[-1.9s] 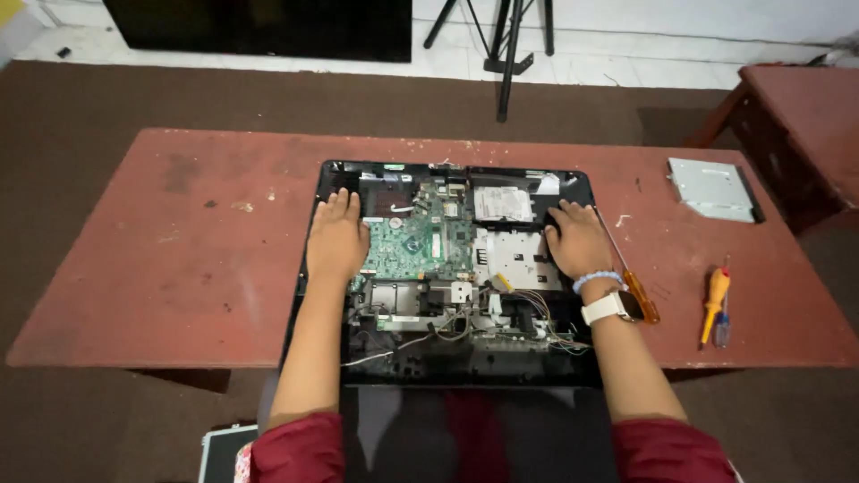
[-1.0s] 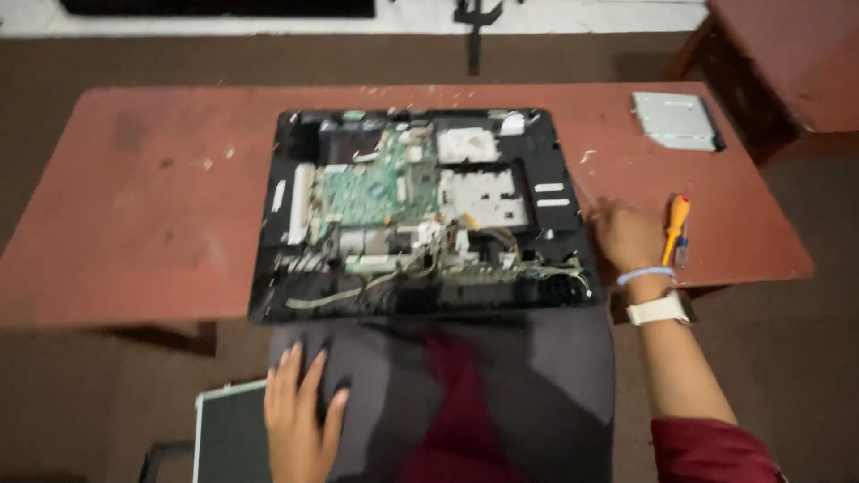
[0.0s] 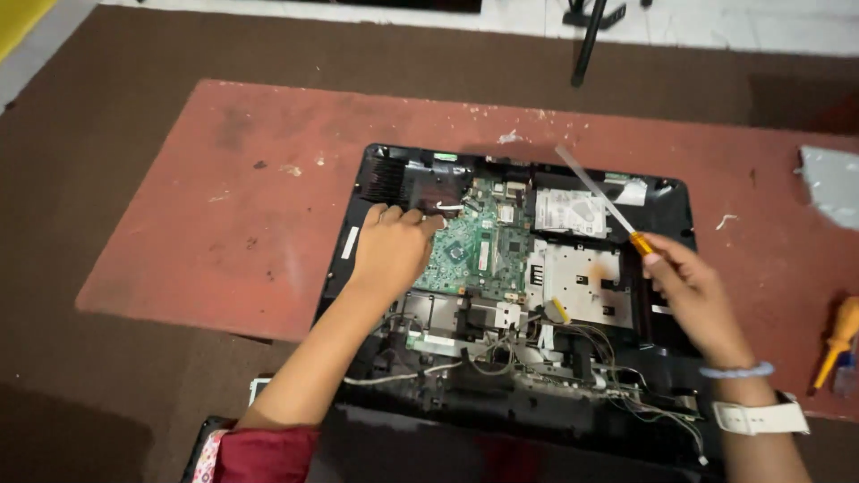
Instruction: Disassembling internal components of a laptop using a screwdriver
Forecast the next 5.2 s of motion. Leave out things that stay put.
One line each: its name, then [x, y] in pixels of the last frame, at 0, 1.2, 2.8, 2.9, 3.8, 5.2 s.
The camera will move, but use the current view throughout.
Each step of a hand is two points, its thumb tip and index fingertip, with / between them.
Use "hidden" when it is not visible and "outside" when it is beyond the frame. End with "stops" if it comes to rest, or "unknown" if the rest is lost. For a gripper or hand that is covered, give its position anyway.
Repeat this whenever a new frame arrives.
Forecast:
open black computer chassis: [517, 288] [517, 288] [453, 304] [458, 299] [500, 263] [514, 259]
long screwdriver with translucent amber handle: [631, 232] [645, 220] hidden hidden [349, 330] [634, 368]
left hand: [421, 238]/[439, 224] [493, 222]/[492, 226] [410, 419]/[402, 395] [269, 391]/[255, 367] [218, 247]/[214, 245] [444, 294]/[445, 329]
right hand: [651, 260]/[643, 236] [666, 245]/[655, 228] unknown

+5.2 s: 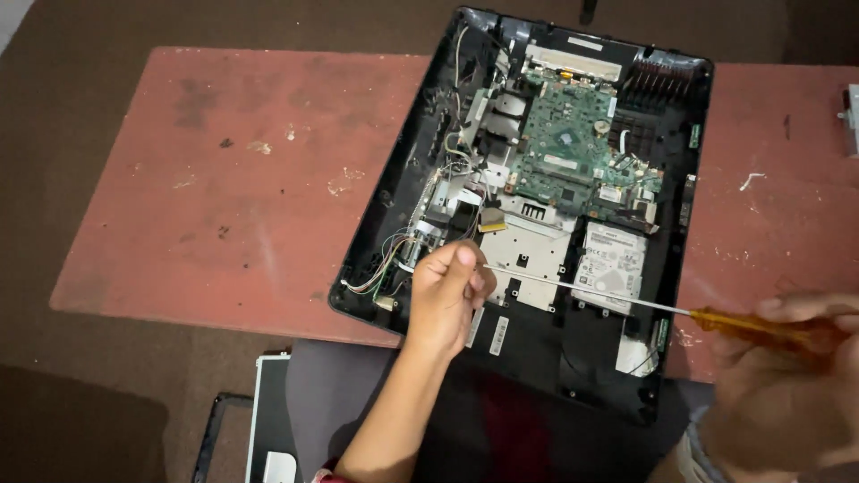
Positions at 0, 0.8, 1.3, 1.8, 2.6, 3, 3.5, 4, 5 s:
long screwdriver with translucent amber handle: [678, 311] [686, 319] [695, 315] [763, 391] [584, 245] [620, 250] [626, 255] [630, 264] [627, 276]
left hand: [467, 245]/[470, 284] [473, 247]/[477, 285] [493, 262]/[483, 295] [548, 299]/[535, 328] [619, 285]/[597, 293] [616, 284]/[600, 282] [625, 289]/[608, 277] [618, 289]/[602, 288] [617, 293]/[608, 288]
right hand: outside/[835, 311] outside/[832, 325] outside/[791, 330] outside/[825, 385] [645, 291]/[648, 240] [634, 274]/[627, 254] [640, 272]/[628, 259] [631, 272]/[620, 251] [637, 281]/[631, 254]

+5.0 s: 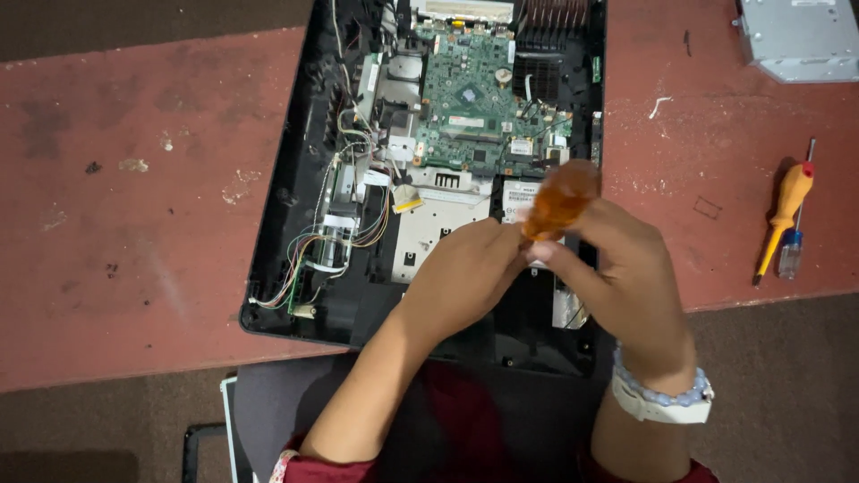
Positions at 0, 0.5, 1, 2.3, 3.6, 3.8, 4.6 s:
long screwdriver with translucent amber handle: [533, 235] [336, 233] [334, 218] [523, 216] [542, 219] [542, 222] [550, 233]
left hand: [529, 253]/[522, 249] [435, 215]/[458, 236] [436, 211]/[460, 237] [536, 245]/[519, 254] [537, 252]/[527, 250] [539, 253]/[536, 235] [532, 263]/[542, 256]
right hand: [536, 241]/[527, 212] [509, 242]/[503, 215] [501, 237]/[500, 228] [558, 235]/[568, 158] [567, 242]/[537, 206] [537, 231]/[527, 222] [527, 245]/[536, 222]

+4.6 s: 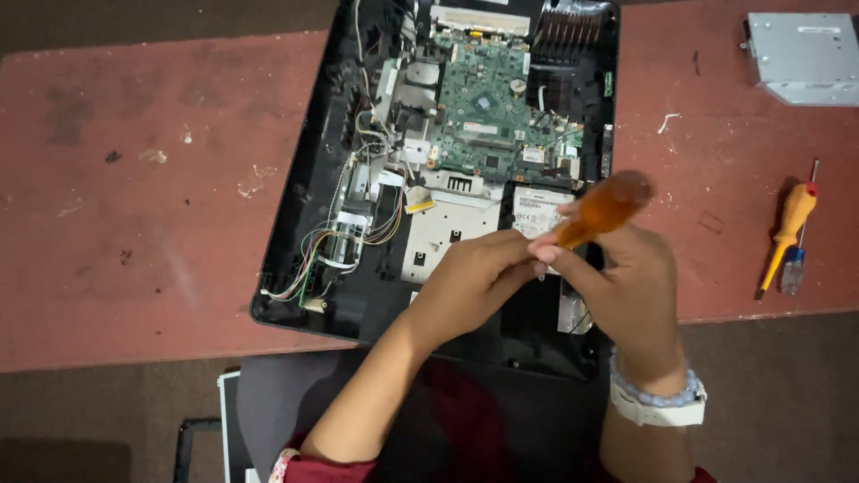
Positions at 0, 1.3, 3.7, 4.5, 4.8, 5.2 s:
long screwdriver with translucent amber handle: [560, 239] [561, 242] [681, 210] [630, 350] [579, 365] [549, 353]
left hand: [541, 268]/[551, 261] [534, 271]/[533, 271] [138, 260]/[154, 255] [391, 233]/[411, 257] [394, 228]/[411, 256] [392, 219]/[414, 235]
right hand: [538, 249]/[547, 227] [532, 244]/[547, 239] [714, 207]/[688, 207] [578, 322]/[547, 317] [534, 343]/[520, 330] [506, 335]/[494, 322]

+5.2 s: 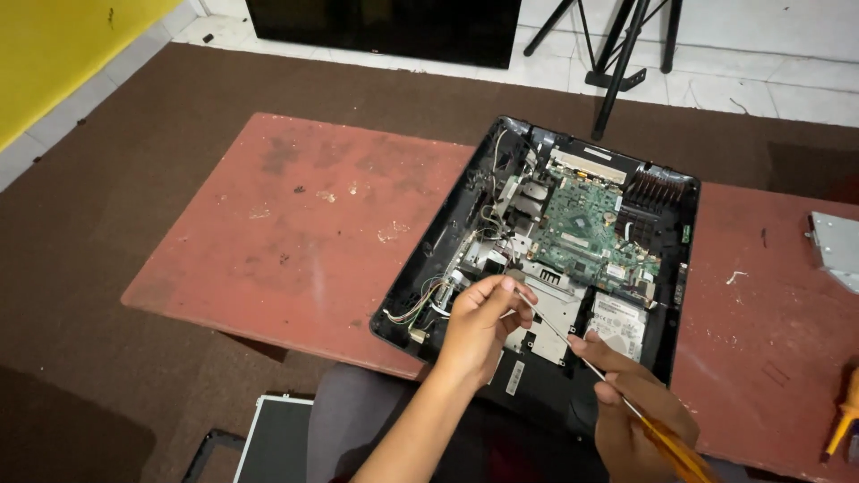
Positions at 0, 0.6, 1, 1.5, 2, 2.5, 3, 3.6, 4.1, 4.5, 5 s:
long screwdriver with translucent amber handle: [631, 407] [644, 402] [694, 386] [727, 335] [680, 329] [674, 328] [673, 328] [668, 329] [667, 338] stops
left hand: [513, 281]/[525, 298] [516, 287]/[525, 296] [513, 290]/[533, 280] [661, 362]/[664, 352] [636, 359]/[638, 357] [634, 356]/[636, 356] [631, 357]/[637, 355] [639, 362]/[642, 358] [639, 364]/[644, 357] [640, 366]/[643, 356] [638, 360]/[644, 365]
right hand: [600, 380]/[584, 376] [614, 375]/[591, 383] [664, 353]/[638, 362] [689, 330]/[693, 337] [654, 329]/[658, 322] [654, 326]/[656, 328] [653, 331]/[652, 329] [652, 336]/[658, 330] [646, 343]/[658, 332] [649, 341]/[661, 329] [649, 342]/[661, 337]

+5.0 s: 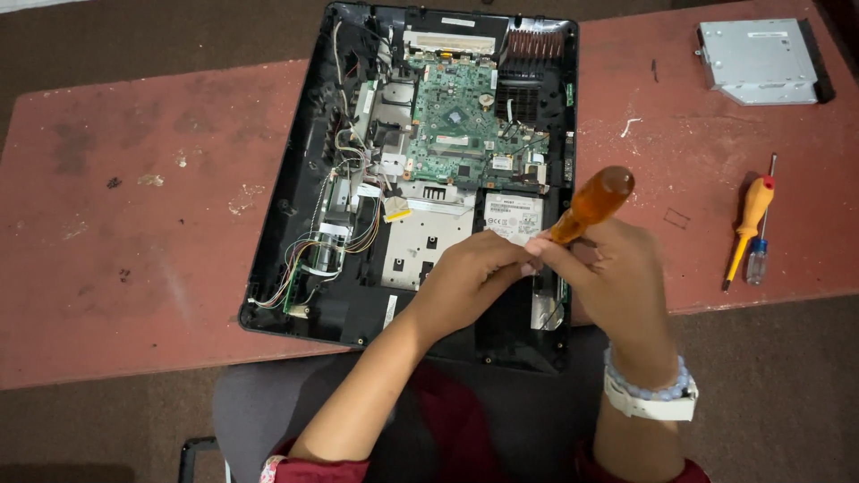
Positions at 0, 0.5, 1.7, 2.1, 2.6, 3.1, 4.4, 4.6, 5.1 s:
long screwdriver with translucent amber handle: [556, 235] [567, 248] [547, 243] [546, 244] [552, 234] [670, 197] [529, 224] [677, 168] hidden
left hand: [530, 267]/[536, 270] [533, 275]/[540, 271] [530, 273]/[534, 274] [531, 271]/[535, 270] [531, 270]/[533, 270] [462, 276]/[459, 250] [455, 295]/[445, 283] [456, 300]/[441, 309] [275, 481]/[183, 442]
right hand: [532, 247]/[544, 237] [541, 260]/[523, 243] [530, 252]/[539, 253] [528, 256]/[532, 255] [529, 246]/[545, 250] [619, 203]/[610, 218] [498, 233]/[523, 256] [657, 183]/[658, 216] unknown

